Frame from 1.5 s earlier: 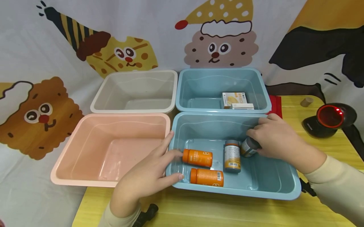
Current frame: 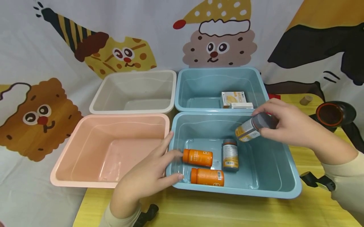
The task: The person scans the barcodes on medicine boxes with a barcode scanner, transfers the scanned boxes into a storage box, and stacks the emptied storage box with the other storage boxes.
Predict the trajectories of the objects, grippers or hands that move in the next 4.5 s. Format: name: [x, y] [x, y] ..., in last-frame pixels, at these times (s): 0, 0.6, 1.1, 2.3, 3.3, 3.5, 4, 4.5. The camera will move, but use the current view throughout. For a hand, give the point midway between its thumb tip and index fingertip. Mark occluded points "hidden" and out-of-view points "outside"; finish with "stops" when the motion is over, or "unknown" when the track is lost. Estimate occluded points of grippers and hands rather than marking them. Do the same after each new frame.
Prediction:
grey-capped medicine bottle: [254, 127] [271, 118] [301, 102] [312, 115] [320, 110] [318, 110] [314, 96] [288, 80]
right hand: [259, 123] [276, 112] [314, 96] [319, 110] [327, 108] [328, 105] [323, 87] [295, 74]

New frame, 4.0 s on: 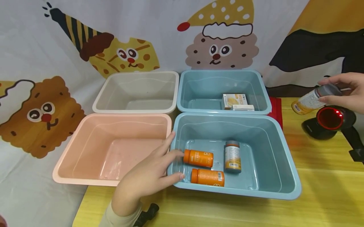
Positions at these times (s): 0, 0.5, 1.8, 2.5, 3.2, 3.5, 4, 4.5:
grey-capped medicine bottle: [315, 99] [290, 82] [171, 96] [164, 101] [162, 104] [164, 103] [167, 101] [167, 101]
right hand: [323, 90] [297, 76] [176, 95] [167, 102] [162, 105] [166, 111] [182, 117] [193, 142]

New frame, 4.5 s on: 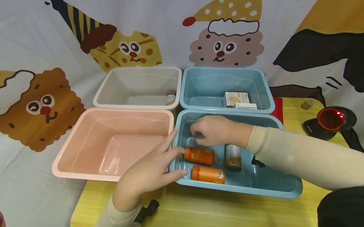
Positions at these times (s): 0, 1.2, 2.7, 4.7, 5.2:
orange medicine bottle: [200, 155] [205, 155] [262, 119] hidden [329, 121]
right hand: [196, 140] [198, 156] [260, 112] unknown

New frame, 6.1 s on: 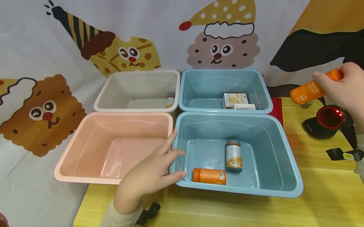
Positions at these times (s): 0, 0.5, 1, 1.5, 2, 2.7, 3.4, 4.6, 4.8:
orange medicine bottle: [315, 88] [268, 73] [216, 84] [182, 84] [165, 96] [166, 101] [166, 106] stops
right hand: [329, 76] [275, 61] [223, 75] [184, 80] [164, 94] [161, 105] [170, 110] [227, 145] [233, 150]

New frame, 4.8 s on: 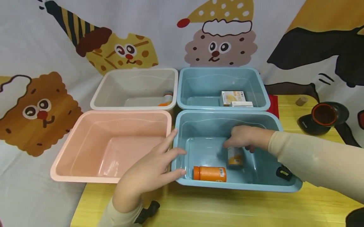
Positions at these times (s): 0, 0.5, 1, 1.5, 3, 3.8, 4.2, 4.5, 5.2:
grey-capped medicine bottle: [235, 155] [231, 157] [215, 147] [228, 131] [297, 107] [314, 108] [313, 108] [314, 108] [286, 80]
right hand: [231, 147] [228, 155] [214, 148] [226, 130] [291, 102] [308, 101] [309, 100] [311, 98] [284, 73]

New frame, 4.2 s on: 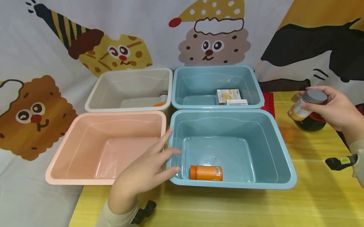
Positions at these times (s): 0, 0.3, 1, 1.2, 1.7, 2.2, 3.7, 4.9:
grey-capped medicine bottle: [306, 105] [307, 105] [277, 78] [256, 80] [204, 97] [166, 90] [141, 101] [141, 101]
right hand: [303, 97] [305, 95] [276, 70] [255, 74] [201, 93] [169, 88] [172, 107] [202, 170]

